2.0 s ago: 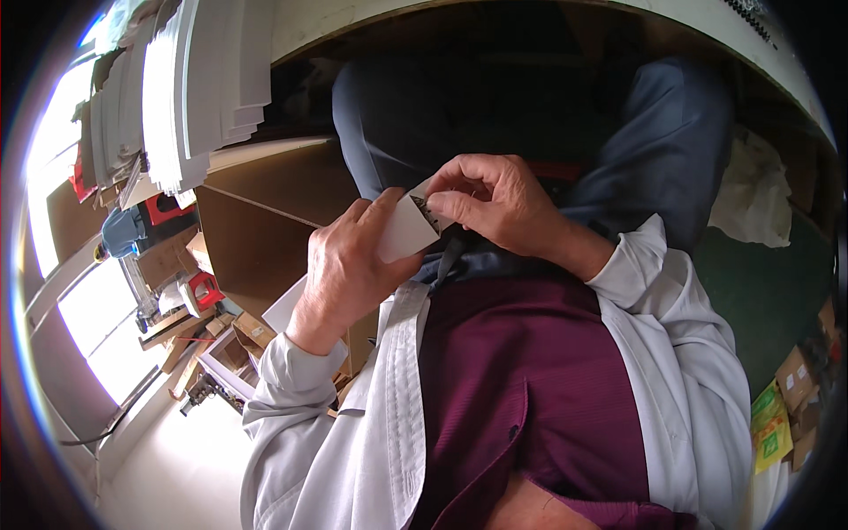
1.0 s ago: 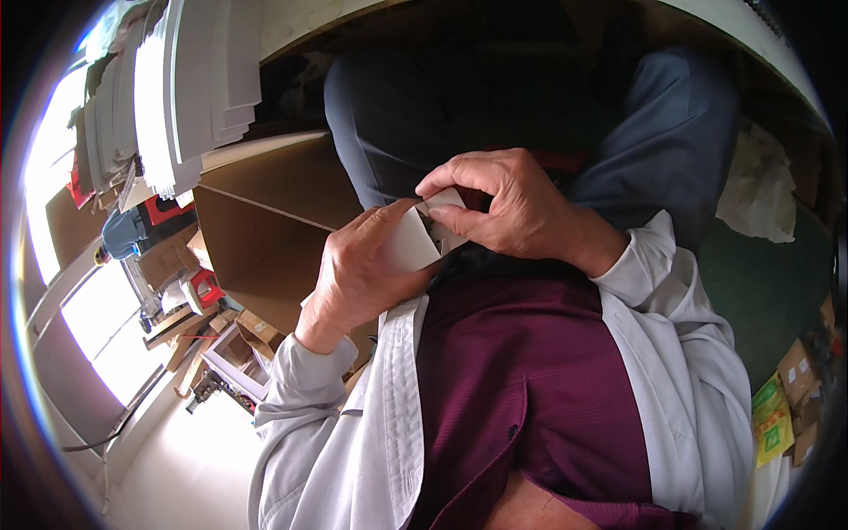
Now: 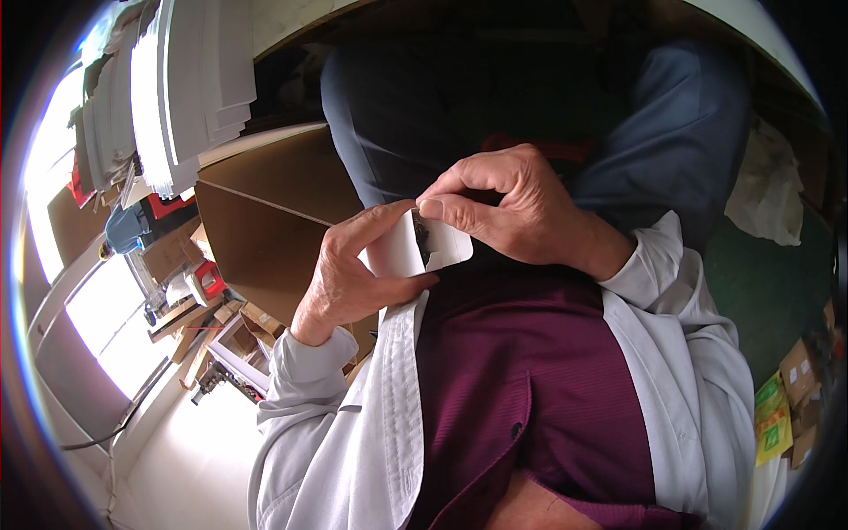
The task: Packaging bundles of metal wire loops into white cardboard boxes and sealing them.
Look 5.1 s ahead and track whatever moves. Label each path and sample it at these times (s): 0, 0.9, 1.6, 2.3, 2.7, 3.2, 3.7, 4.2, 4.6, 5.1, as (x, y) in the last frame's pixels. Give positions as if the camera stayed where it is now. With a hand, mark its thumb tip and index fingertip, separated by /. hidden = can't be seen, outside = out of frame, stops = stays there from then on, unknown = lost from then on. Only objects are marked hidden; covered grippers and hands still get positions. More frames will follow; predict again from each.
long white cardboard box: (401, 249) (417, 215) (420, 219) (441, 209) (439, 212) (435, 203) (333, 192) (161, 111) (159, 96) (163, 99)
left hand: (426, 282)/(419, 207) (451, 220)/(407, 174) (453, 222)/(396, 186) (460, 216)/(416, 174) (459, 218)/(415, 175) (454, 210)/(410, 170) (332, 233)/(319, 213) (166, 89)/(160, 87) (149, 78)/(137, 78) (186, 176)/(183, 173)
right hand: (429, 210)/(427, 209) (446, 191)/(440, 176) (438, 198)/(433, 191) (444, 183)/(446, 186) (441, 200)/(436, 182) (441, 213)/(422, 174) (435, 123)/(429, 96) (477, 10)/(477, 6) outside outside

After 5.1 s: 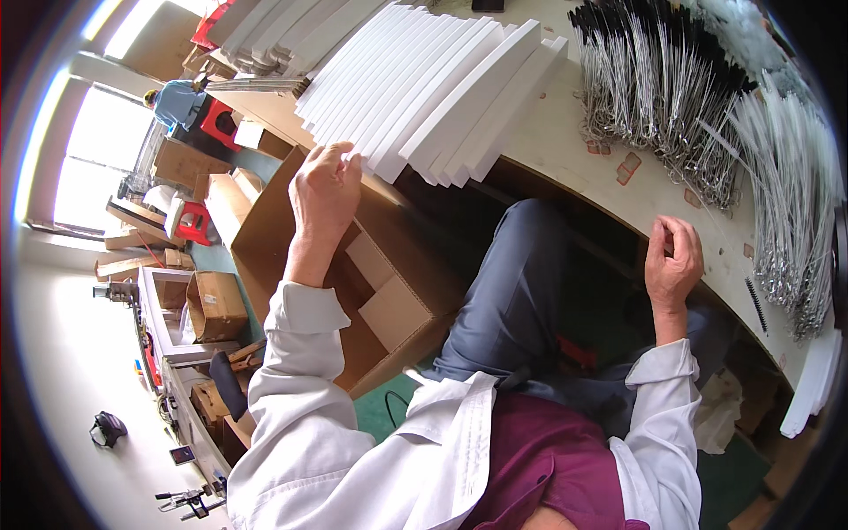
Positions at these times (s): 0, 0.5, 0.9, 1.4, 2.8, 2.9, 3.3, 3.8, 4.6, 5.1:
long white cardboard box: (421, 90) (421, 90) (427, 86) (430, 80) (418, 60) (403, 55) (412, 67) (417, 91) (441, 77) (441, 77)
left hand: (355, 155)/(349, 147) (378, 140)/(372, 135) (378, 142)/(370, 132) (386, 144)/(375, 130) (370, 119)/(352, 127) (361, 119)/(350, 124) (361, 129)/(348, 131) (370, 144)/(354, 145) (412, 179)/(396, 151) (471, 167)/(468, 125)

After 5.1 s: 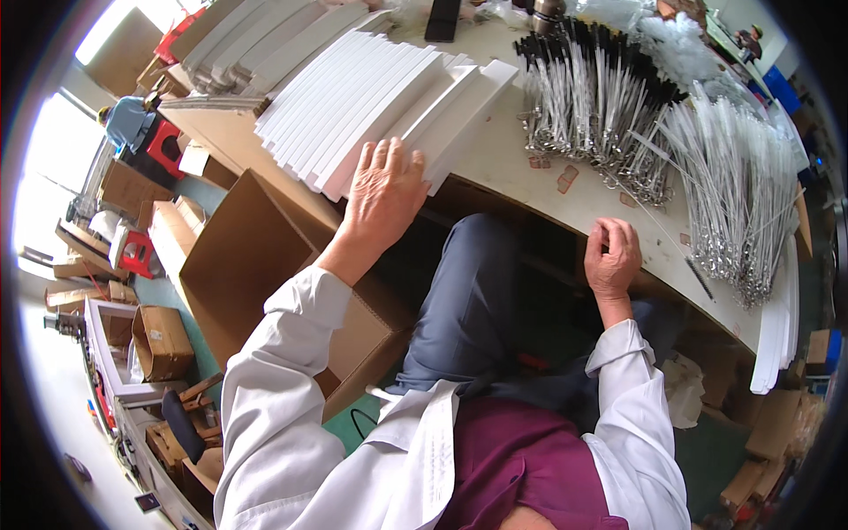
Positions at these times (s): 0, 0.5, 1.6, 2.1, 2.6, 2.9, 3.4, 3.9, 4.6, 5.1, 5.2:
long white cardboard box: hidden hidden hidden hidden (781, 344) (781, 344) (772, 325) (771, 322) (759, 353) (699, 315) (669, 325)
left hand: (422, 186)/(421, 146) (397, 167)/(413, 131) (374, 165)/(379, 133) (384, 155)/(385, 128) (373, 141)/(364, 109) (360, 135)/(346, 110) (345, 130)/(330, 107) (356, 132)/(329, 119) (514, 222)/(526, 212) (613, 367)/(659, 342) (599, 350)/(649, 315)
right hand: (601, 226)/(603, 222) (598, 226)/(600, 222) (598, 227)/(599, 225) (589, 228)/(594, 224) (643, 290)/(646, 288) (720, 343)/(721, 341) (756, 364)/(770, 363) (747, 357)/(765, 359) (723, 390)/(737, 389) (649, 372)/(686, 341) (627, 366)/(657, 329)

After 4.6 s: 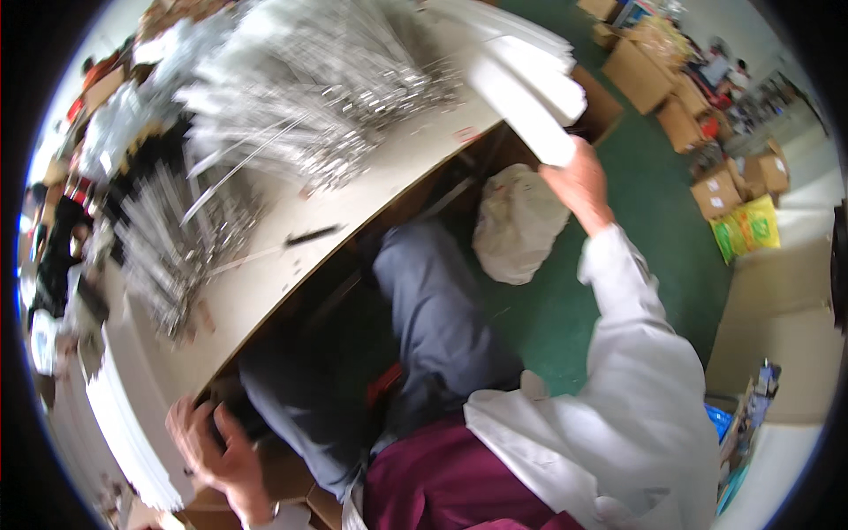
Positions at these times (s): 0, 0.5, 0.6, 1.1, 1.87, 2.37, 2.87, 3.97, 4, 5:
long white cardboard box: (519, 109) (268, 368) (279, 396) (271, 410) (276, 427) (281, 437) (274, 437) (277, 420) (277, 419) (232, 307)
left hand: (213, 415)/(203, 411) (372, 382)/(351, 342) (357, 378)/(327, 327) (320, 386)/(291, 349) (334, 395)/(301, 362) (342, 398)/(311, 366) (337, 402)/(309, 371) (323, 412)/(289, 381) (325, 413)/(291, 381) (252, 303)/(226, 287)
right hand: (544, 166)/(556, 144) (422, 317)/(396, 269) (402, 339)/(364, 303) (367, 357)/(339, 314) (357, 368)/(341, 346) (347, 372)/(350, 362) (344, 379)/(341, 347) (346, 382)/(315, 357) (348, 382)/(316, 357) (288, 262)/(257, 251)

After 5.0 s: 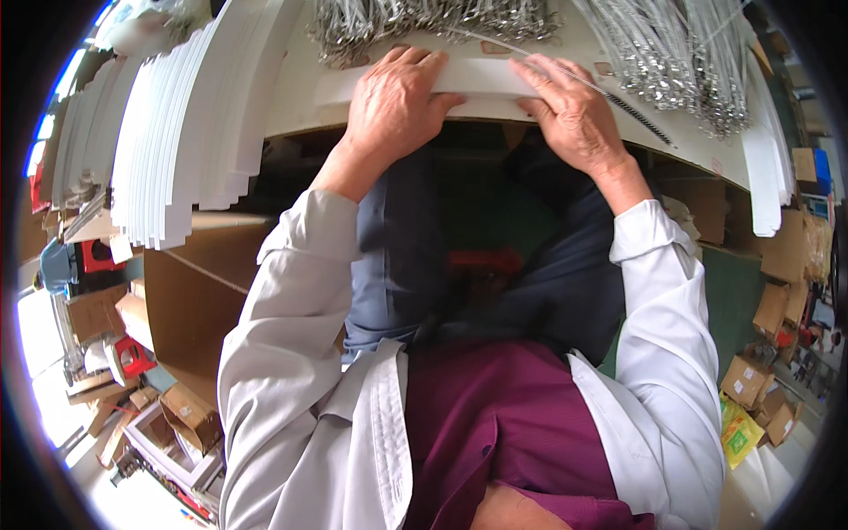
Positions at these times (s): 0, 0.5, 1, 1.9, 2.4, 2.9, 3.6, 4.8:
long white cardboard box: (470, 79) (461, 102) (462, 103) (416, 197) (449, 225) (461, 247) (455, 264) (447, 263)
left hand: (456, 95)/(440, 58) (506, 136)/(481, 76) (392, 133)/(369, 84) (448, 214)/(432, 158) (457, 251)/(445, 188) (467, 263)/(464, 216) (474, 273)/(447, 222) (460, 271)/(444, 234)
right hand: (527, 98)/(514, 61) (510, 136)/(504, 78) (551, 137)/(573, 82) (499, 197)/(514, 160) (482, 226)/(485, 203) (469, 252)/(471, 244) (461, 253)/(460, 239) (453, 272)/(455, 236)

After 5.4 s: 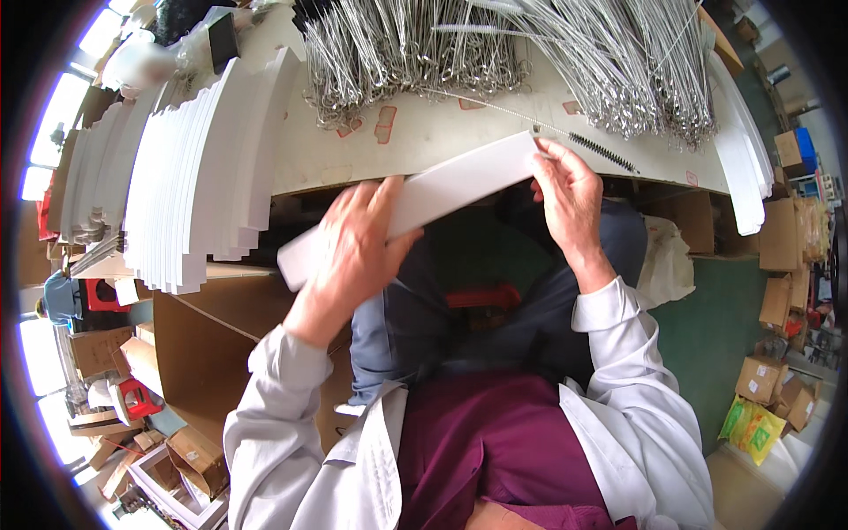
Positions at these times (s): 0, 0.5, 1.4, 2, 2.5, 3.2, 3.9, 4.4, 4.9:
long white cardboard box: (417, 201) (410, 121) (629, 128) stops
black-bristled wire brushes: hidden hidden (410, 25) (398, 4) (389, 33) (542, 30) (618, 17) (619, 5) (636, 22)
white-bristled wire brush: hidden hidden hidden hidden hidden hidden hidden (606, 28) (638, 17)
left hand: (409, 234)/(398, 179) (398, 139)/(386, 117) (398, 42)/(388, 52) (365, 30)/(372, 33) (375, 117)/(386, 105) (488, 185)/(502, 170) (606, 84)/(633, 70) (601, 89)/(621, 69) (607, 92)/(630, 64)
right hand: (534, 158)/(532, 144) (502, 128)/(520, 99) (424, 63)/(425, 51) (404, 8)/(394, 32) outside/(373, 22) (544, 52)/(517, 65) (640, 65)/(646, 72) (652, 59)/(656, 65) (680, 42)/(676, 47)

